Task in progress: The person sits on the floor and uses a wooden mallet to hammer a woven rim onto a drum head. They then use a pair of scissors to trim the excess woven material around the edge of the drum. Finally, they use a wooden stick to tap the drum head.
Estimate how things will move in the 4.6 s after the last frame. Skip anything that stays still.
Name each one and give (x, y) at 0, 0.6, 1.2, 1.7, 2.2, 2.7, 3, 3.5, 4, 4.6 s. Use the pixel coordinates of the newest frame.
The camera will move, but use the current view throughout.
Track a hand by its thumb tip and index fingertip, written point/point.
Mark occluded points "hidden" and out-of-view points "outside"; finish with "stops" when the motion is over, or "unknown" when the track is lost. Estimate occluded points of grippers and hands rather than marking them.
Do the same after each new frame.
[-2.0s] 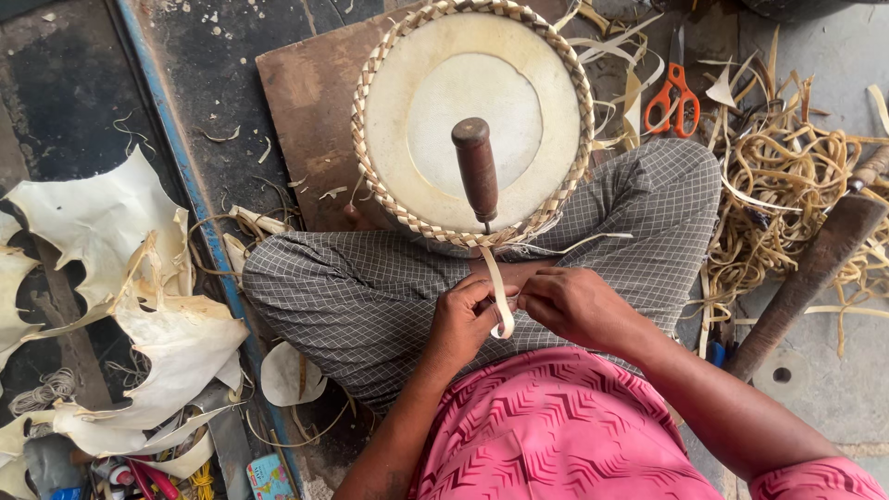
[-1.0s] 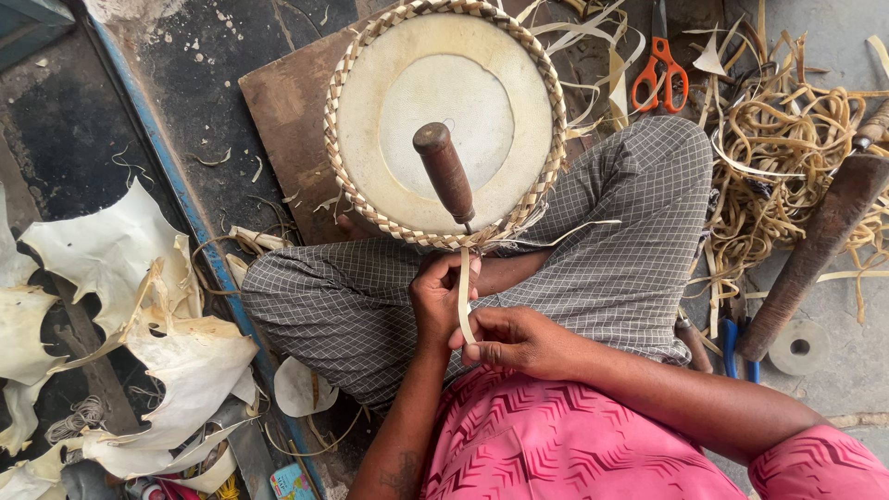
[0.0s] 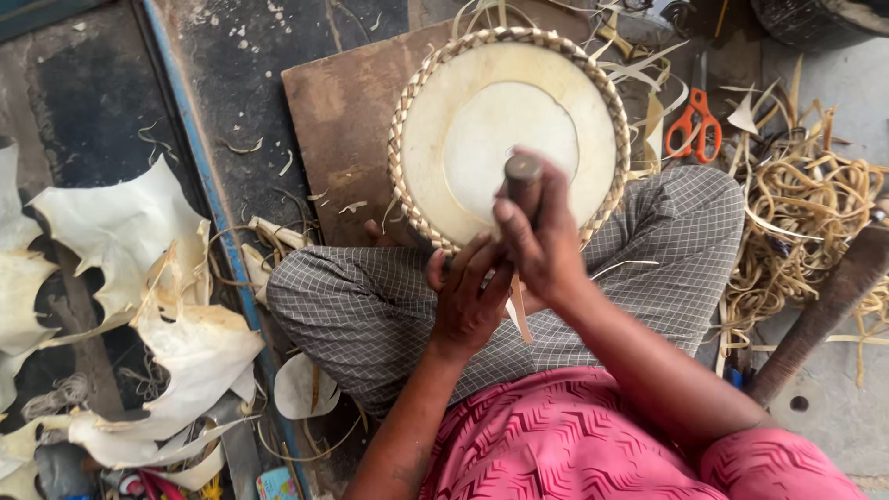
metal drum with hide head and woven rim: (508, 144) (506, 153) (512, 157) (512, 153) (517, 149) (515, 147) (515, 136) (511, 120) (526, 127) (525, 144)
wooden-handled awl: (522, 197) (591, 344) (592, 337) (566, 305) (549, 285) (637, 308) (679, 177) (560, 139) (531, 178) (531, 178)
pale rawhide lacing strip: (520, 308) (549, 320) (559, 261) (561, 280) (581, 223) (603, 157) stops
left hand: (509, 274)/(510, 255) (507, 272)/(508, 261) (507, 273)/(512, 259) (519, 274)/(510, 265) (524, 271)/(525, 256) (530, 279)/(537, 254) (534, 274)/(535, 248) (532, 263)/(529, 249) (520, 268)/(524, 241) (494, 271)/(494, 278)
right hand: (504, 204)/(523, 156) (564, 353)/(548, 309) (557, 245)/(558, 232) (520, 250)/(527, 244) (559, 294)/(558, 275) (622, 322)/(609, 279) (718, 159)/(740, 125) (539, 140)/(513, 149) (583, 166)/(563, 160) (537, 314)/(526, 326)

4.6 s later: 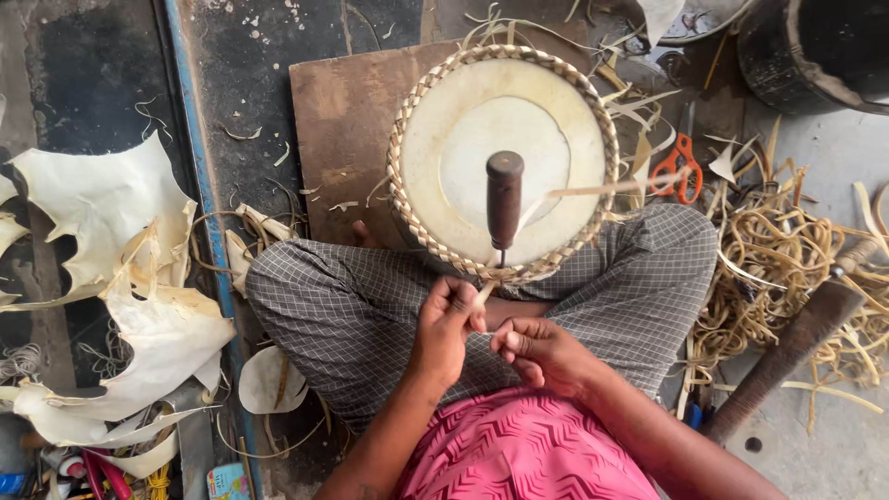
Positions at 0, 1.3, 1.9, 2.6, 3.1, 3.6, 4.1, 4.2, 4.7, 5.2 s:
pale rawhide lacing strip: (482, 299) (484, 326) (481, 316) (486, 311) (489, 313) (488, 314) (491, 316) (494, 316) (496, 312) (494, 300)
left hand: (468, 290)/(468, 296) (502, 329)/(498, 319) (482, 298)/(485, 291) (481, 285)/(486, 279) (484, 284)/(486, 278) (484, 285)/(486, 278) (497, 289)/(496, 278) (490, 293)/(494, 281) (493, 281)/(489, 275) (490, 279)/(470, 273)
right hand: (509, 335)/(498, 346) (506, 317)/(499, 304) (530, 303)/(529, 275) (479, 354)/(475, 344) (479, 354)/(478, 344) (479, 356)/(476, 344) (526, 304)/(526, 294) (531, 298)/(532, 286) (513, 290)/(512, 273) (521, 249)/(545, 222)

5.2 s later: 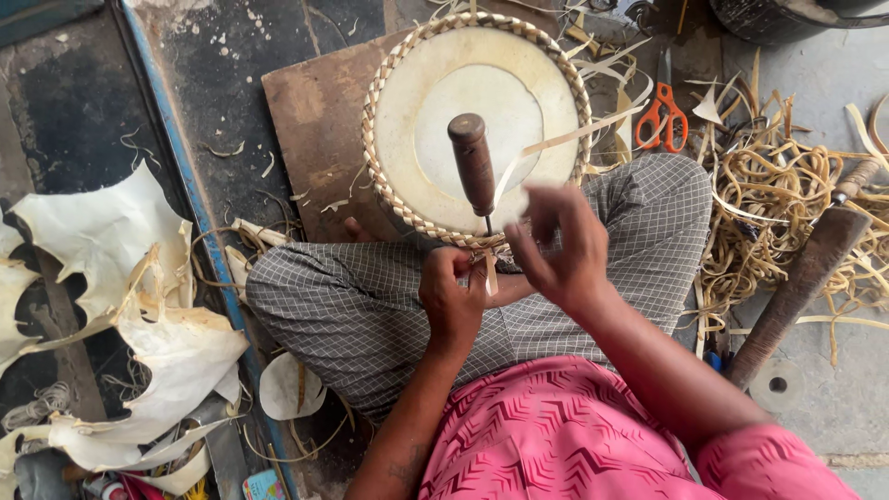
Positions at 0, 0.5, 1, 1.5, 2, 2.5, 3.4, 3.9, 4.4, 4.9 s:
metal drum with hide head and woven rim: (476, 132) (486, 131) (471, 121) (463, 115) (490, 112) (488, 122) (488, 131) (482, 130) stops
wooden-handled awl: (472, 165) (490, 156) (487, 109) (491, 76) (579, 369) (556, 321) (556, 321) (683, 202) (614, 181) (628, 206)
pale rawhide lacing strip: (490, 275) (512, 251) (512, 251) (512, 251) (567, 253) (600, 193) (538, 109) stops
left hand: (487, 260)/(467, 256) (500, 247)/(493, 235) (500, 230)/(489, 218) (480, 225)/(476, 230) (505, 242)/(506, 232) (534, 256)/(514, 229) (536, 257)/(519, 237) (531, 267)/(527, 235) (528, 259)/(527, 235) (527, 257)/(523, 235)
right hand: (510, 219)/(529, 188) (503, 124)/(468, 81) (504, 57)/(462, 24) outside (582, 397)/(576, 381) (522, 215)/(519, 207) (603, 270)/(583, 259) (656, 225)/(667, 195) (648, 197)/(686, 155) (618, 229)/(595, 205)

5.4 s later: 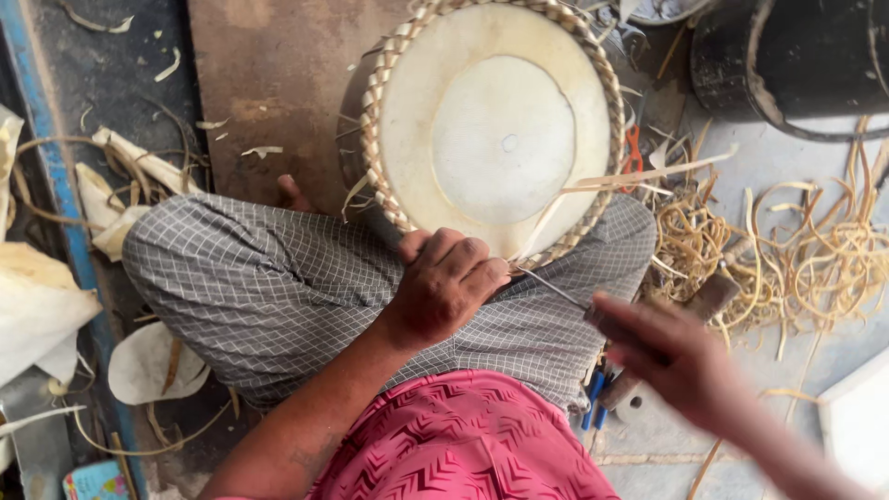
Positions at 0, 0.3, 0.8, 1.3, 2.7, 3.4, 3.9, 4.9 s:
metal drum with hide head and woven rim: (492, 135) (485, 138) (483, 161) (494, 172) (500, 169) (500, 169) (498, 160) (505, 164)
wooden-handled awl: (618, 328) (537, 345) (517, 351) (531, 375) (531, 375) (505, 344) (521, 372) (575, 382)
pale rawhide lacing strip: (618, 179) (618, 179) (559, 262) (567, 277) (574, 288) (538, 254) (534, 230) (581, 366)
left hand: (504, 281)/(505, 270) (503, 282)/(501, 274) (516, 249)/(507, 244) (506, 266)/(504, 266) (546, 345)/(534, 339) (480, 264)/(475, 256) (508, 266)/(493, 267) (496, 295)/(498, 278)
right hand: (607, 352)/(597, 291) (534, 362)/(530, 311) (510, 348)/(503, 308) (579, 278)/(547, 275) (539, 343)/(558, 309) (492, 345)/(486, 314) (492, 351)/(495, 320) (648, 377)/(619, 397)

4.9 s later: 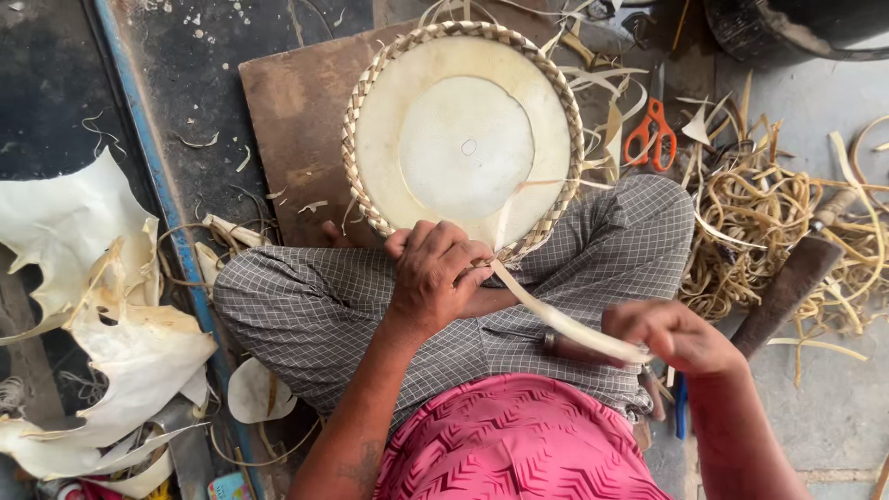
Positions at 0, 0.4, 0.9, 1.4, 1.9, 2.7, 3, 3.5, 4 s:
metal drum with hide head and woven rim: (463, 146) (464, 143) (455, 134) (442, 125) (429, 121) (430, 118) (429, 131) (426, 185) (441, 161)
wooden-handled awl: (581, 349) (588, 353) (621, 311) (610, 289) (600, 276) (573, 310) (537, 333) (506, 355) (506, 355)
pale rawhide lacing strip: (525, 185) (525, 185) (525, 185) (525, 185) (525, 185) (525, 185) (525, 185) (528, 248) (530, 308)
pale rawhide lacing strip: (563, 322) (508, 293) stops
left hand: (494, 274)/(489, 255) (492, 269)/(489, 258) (489, 260)/(485, 252) (489, 258)/(482, 247) (483, 253)/(478, 246) (483, 254)/(486, 246) (485, 266)/(484, 255) (481, 251)/(477, 247) (485, 257)/(493, 237)
right hand: (652, 335)/(631, 361) (568, 354)/(561, 327) (616, 338)/(604, 286) (610, 317)/(594, 262) (599, 301)/(584, 254) (590, 314)/(574, 289) (554, 314)/(528, 305) (531, 373)/(525, 301) (510, 271)/(507, 280)

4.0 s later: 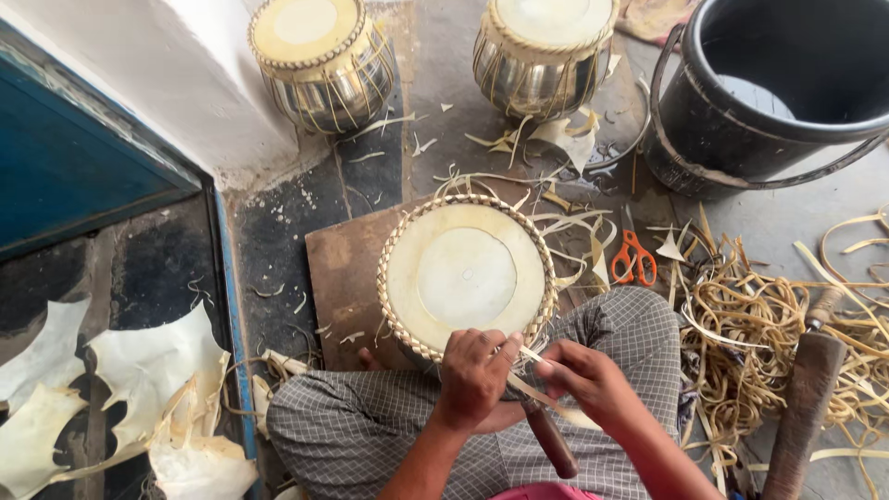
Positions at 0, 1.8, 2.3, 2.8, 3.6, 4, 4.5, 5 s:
metal drum with hide head and woven rim: (467, 282) (467, 282) (462, 272) (466, 268) (474, 257) (462, 265) (471, 289) (460, 275)
wooden-handled awl: (549, 436) (539, 426) (628, 440) (613, 439) (613, 439) (626, 466) (558, 335) (528, 311)
pale rawhide lacing strip: (532, 354) (490, 319) (551, 390) (554, 384) (560, 372) (515, 329) (462, 200) (459, 185)
pale rawhide lacing strip: (553, 404) (553, 404) (553, 404) (553, 404) (553, 404) (553, 404) (444, 180) (444, 178)
left hand: (514, 353)/(517, 334) (491, 339)/(480, 345) (505, 348)/(490, 350) (505, 351)/(499, 348) (501, 359)/(504, 348) (456, 291)/(447, 280) (462, 236)/(443, 247) (463, 234)/(445, 248)
right hand: (539, 365)/(539, 376) (539, 429)/(526, 402) (617, 458)/(606, 429) (538, 371)/(530, 372) (625, 394)/(618, 409) (629, 492)/(627, 458) (559, 357)/(555, 312) (538, 327)/(531, 290)

